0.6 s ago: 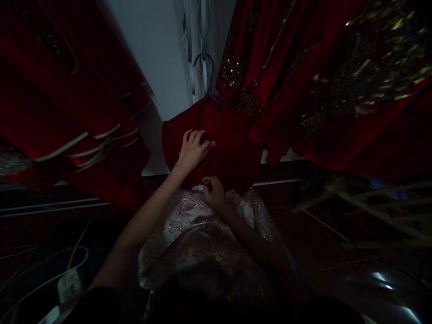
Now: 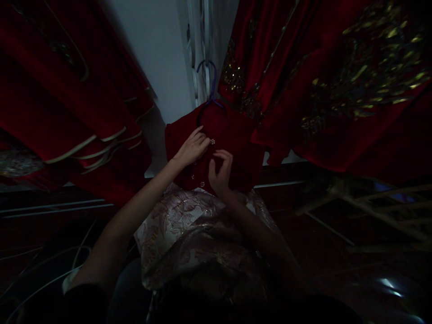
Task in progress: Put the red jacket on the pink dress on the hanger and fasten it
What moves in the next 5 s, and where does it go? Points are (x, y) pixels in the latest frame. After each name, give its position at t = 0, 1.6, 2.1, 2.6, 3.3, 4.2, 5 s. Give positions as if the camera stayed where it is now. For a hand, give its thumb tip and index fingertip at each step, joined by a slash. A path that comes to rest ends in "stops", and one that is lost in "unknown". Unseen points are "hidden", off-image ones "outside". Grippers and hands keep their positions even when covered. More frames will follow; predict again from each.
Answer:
red jacket: (216, 149) (216, 128) (164, 173) (168, 184) stops
pink brocade dress: (206, 232) (206, 232) (206, 232) (216, 216) (217, 215) (214, 222) (216, 219)
left hand: (208, 146)/(209, 146) (173, 130)/(172, 117) unknown
right hand: (213, 162)/(215, 157) (234, 123)/(248, 125) (248, 121)/(258, 133) (253, 121)/(255, 126) (272, 125)/(269, 128) (282, 136)/(280, 137) (260, 114)/(257, 116)

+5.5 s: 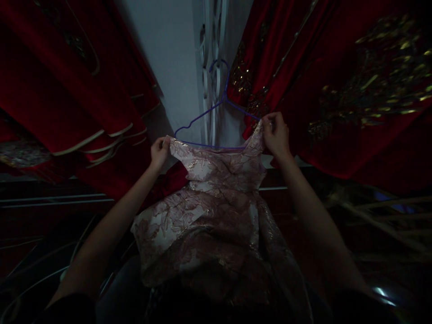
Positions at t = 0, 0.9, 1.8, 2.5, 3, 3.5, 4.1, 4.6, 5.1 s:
red jacket: (171, 182) (171, 182) (171, 182) (171, 182) (171, 182) (171, 182) (170, 183) (169, 178) (172, 169)
left hand: (169, 137)/(170, 140) (171, 140)/(172, 143) (168, 138)/(168, 138) (165, 142)/(166, 143) (165, 140)/(167, 141) (191, 121)/(191, 120) (178, 180)/(177, 178) (178, 167)/(182, 165) (174, 155)/(177, 152)
right hand: (265, 119)/(263, 119) (266, 118)/(267, 116) (266, 118)/(268, 115) (266, 118)/(269, 113) (267, 117)/(271, 111) (260, 120)/(261, 119) stops

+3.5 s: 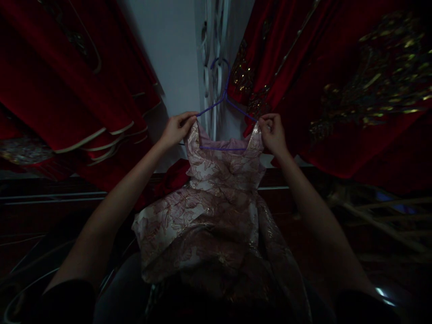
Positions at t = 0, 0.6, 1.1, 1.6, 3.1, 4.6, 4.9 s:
red jacket: (171, 179) (171, 181) (170, 177) (173, 167) hidden hidden (183, 146)
left hand: (192, 119)/(192, 118) (179, 179)/(178, 176) (179, 165)/(183, 164) (175, 153)/(178, 150) unknown
right hand: (261, 119)/(263, 117) (261, 119)/(262, 117) (260, 119)/(262, 118) (261, 119)/(262, 118) (261, 120)/(261, 120) (243, 118)/(245, 129) (212, 121)/(216, 131)

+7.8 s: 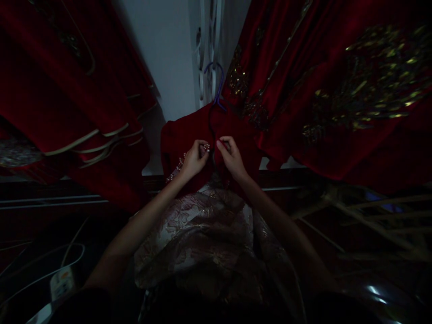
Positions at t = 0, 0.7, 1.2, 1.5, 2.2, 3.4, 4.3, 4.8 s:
left hand: (208, 153)/(208, 145) (205, 153)/(204, 150) (208, 155)/(208, 151) (210, 156)/(211, 152) (213, 155)/(215, 153) (220, 164)/(219, 152) (212, 166)/(212, 159) unknown
right hand: (218, 142)/(219, 142) (210, 153)/(212, 148) (213, 151)/(213, 146) (215, 152)/(213, 145) (218, 152)/(216, 146) (217, 148)/(220, 139) (251, 161)/(246, 160) (202, 172)/(200, 163)

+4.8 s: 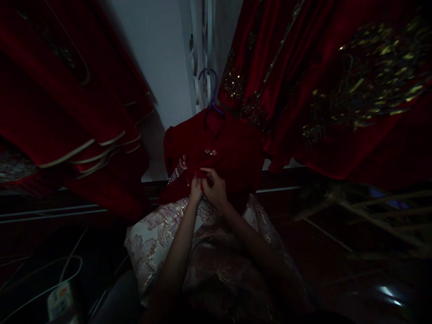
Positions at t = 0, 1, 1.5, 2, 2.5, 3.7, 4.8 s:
right hand: (202, 176)/(199, 167) (195, 176)/(199, 170) (192, 163)/(196, 159) (191, 161)/(193, 159) (197, 163)/(195, 161) (194, 186)/(192, 179) (196, 187)/(194, 185)

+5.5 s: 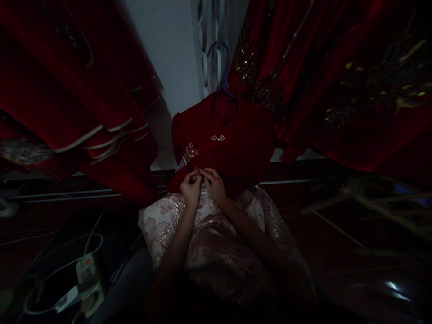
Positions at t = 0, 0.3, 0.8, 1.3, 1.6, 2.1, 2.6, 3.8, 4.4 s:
left hand: (199, 175)/(198, 171) (200, 175)/(198, 173) (194, 175)/(195, 173) (202, 175)/(201, 172) (203, 174)/(201, 174) (203, 174)/(202, 175) (195, 151)/(196, 150) (224, 143)/(221, 139) (214, 140)/(214, 142)
right hand: (206, 177)/(199, 169) (205, 178)/(199, 169) (211, 175)/(210, 173) (206, 175)/(205, 169) (207, 175)/(206, 169) (205, 177)/(206, 170) (214, 178)/(214, 172) (206, 181)/(212, 179) (209, 128)/(220, 116)

